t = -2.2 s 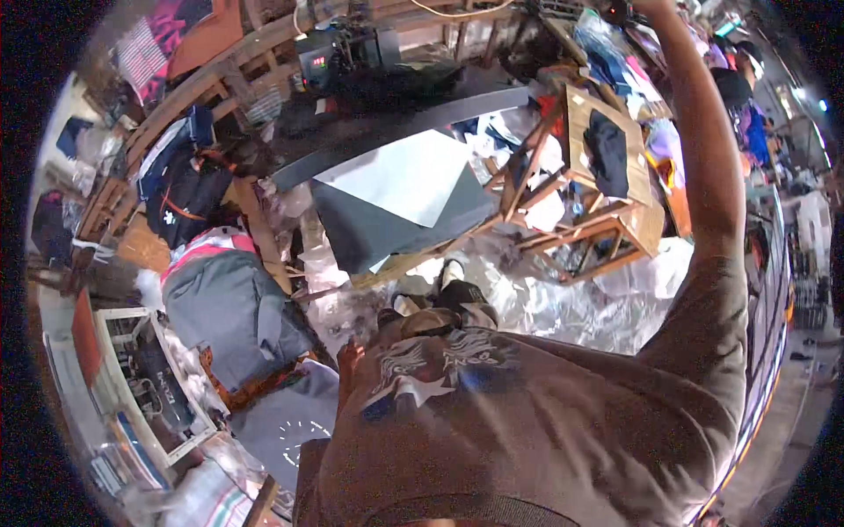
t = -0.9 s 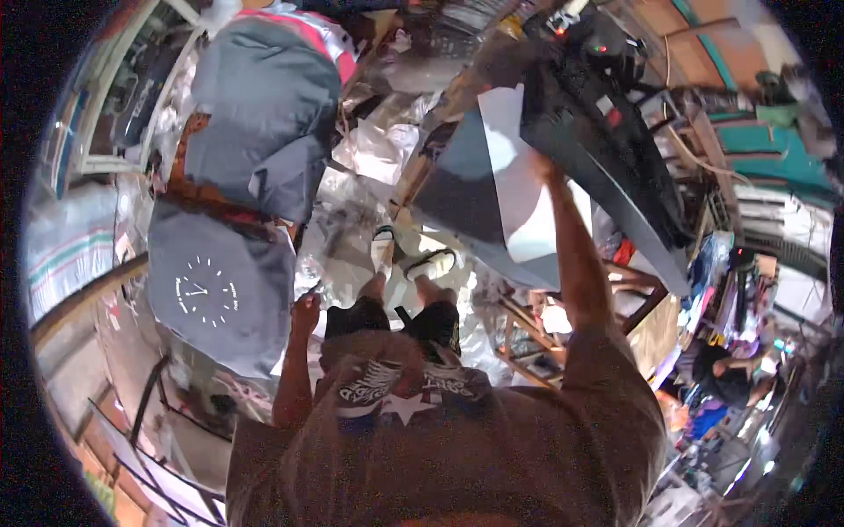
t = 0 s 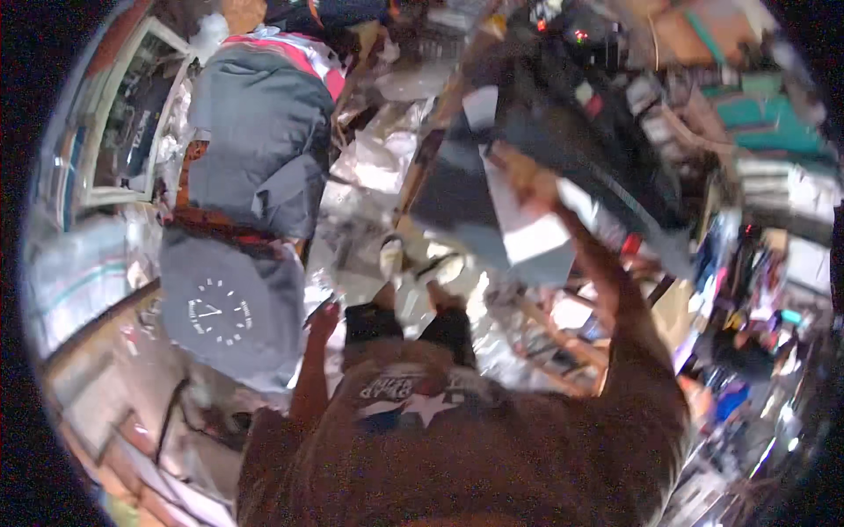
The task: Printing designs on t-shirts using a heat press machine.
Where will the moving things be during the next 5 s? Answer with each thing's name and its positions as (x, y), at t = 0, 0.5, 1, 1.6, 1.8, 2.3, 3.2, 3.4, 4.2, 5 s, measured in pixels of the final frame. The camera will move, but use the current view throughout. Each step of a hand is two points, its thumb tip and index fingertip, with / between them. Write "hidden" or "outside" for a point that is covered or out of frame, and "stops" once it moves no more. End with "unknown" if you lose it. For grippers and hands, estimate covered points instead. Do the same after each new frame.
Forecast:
black wiping cloth: (512, 142) (436, 233) (692, 317) (660, 353) (660, 353) (660, 353) (660, 353) (660, 353) (660, 353) hidden
white cover sheet: (525, 211) (525, 211) (525, 211) (525, 211) (530, 183) (519, 177) (637, 272) (633, 289) (655, 308) hidden
grey t-shirt with clock print: (459, 200) (459, 200) (459, 200) (459, 200) (459, 201) (501, 206) (466, 184) (455, 177) (499, 207) (200, 390)
left hand: (336, 304)/(337, 306) (325, 309)/(326, 309) (423, 235)/(422, 231) (435, 221)/(434, 221) (460, 231)/(453, 219) (491, 208)/(467, 153) (385, 184)/(372, 177) (374, 178)/(368, 183) (393, 217)/(382, 210) (138, 417)/(141, 398)
right hand: (512, 178)/(514, 169) (455, 272)/(456, 253) (689, 344)/(698, 331) (505, 251)/(522, 220) (498, 241)/(499, 227) (544, 157)/(554, 153) (686, 318)/(681, 321) (679, 339)/(674, 339) (532, 271)/(527, 270) (177, 167)/(179, 170)

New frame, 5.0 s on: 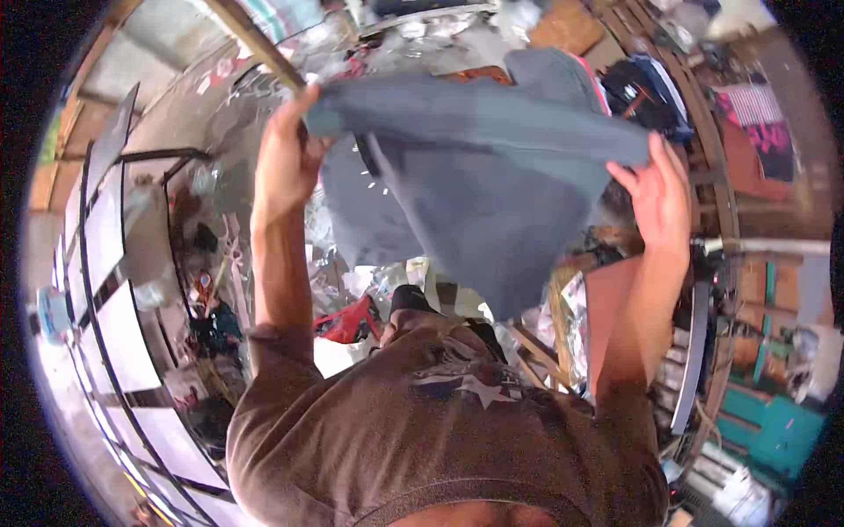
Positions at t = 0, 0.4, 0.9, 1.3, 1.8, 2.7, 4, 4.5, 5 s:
grey t-shirt with clock print: (481, 178) (357, 40) (399, 161) (407, 170) stops
grey t-shirt with clock print: (554, 75) (554, 75) (554, 75) (554, 75) (557, 100) (597, 85) (635, 466) (709, 404) (643, 331)
left hand: (316, 86)/(336, 88) (213, 63)/(228, 56) (340, 228)/(337, 237) (384, 220)/(372, 213) (514, 176)/(514, 167) (666, 51)/(665, 50) (597, 326)/(604, 303) (752, 325)/(753, 309) (589, 275)/(597, 273)
right hand: (659, 140)/(642, 132) (543, 16)/(532, 18) (485, 179)/(486, 183) (522, 217)/(524, 215) (549, 200)/(544, 209) (673, 58)/(679, 50) (648, 468)/(647, 469) (702, 466)/(702, 457) (599, 377)/(606, 375)

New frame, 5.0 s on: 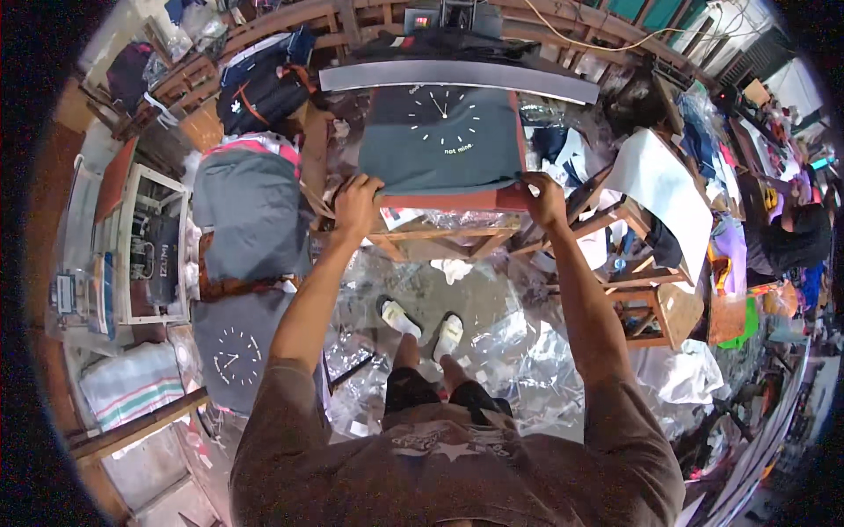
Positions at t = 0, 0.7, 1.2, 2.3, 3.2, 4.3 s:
grey t-shirt with clock print: (442, 140) (439, 154) (451, 161) stops
grey t-shirt: (251, 213) (251, 213) (251, 213) (243, 217) stops
left hand: (380, 197)/(380, 186) (382, 228)/(376, 216) (376, 357)/(371, 355) (286, 249)/(289, 255) (272, 235)/(279, 248) (272, 244)/(267, 238)
right hand: (523, 188)/(524, 179) (504, 198)/(508, 179) (404, 99)/(414, 87) (447, 279)/(448, 274) (479, 301)/(475, 300) (480, 311)/(479, 307)

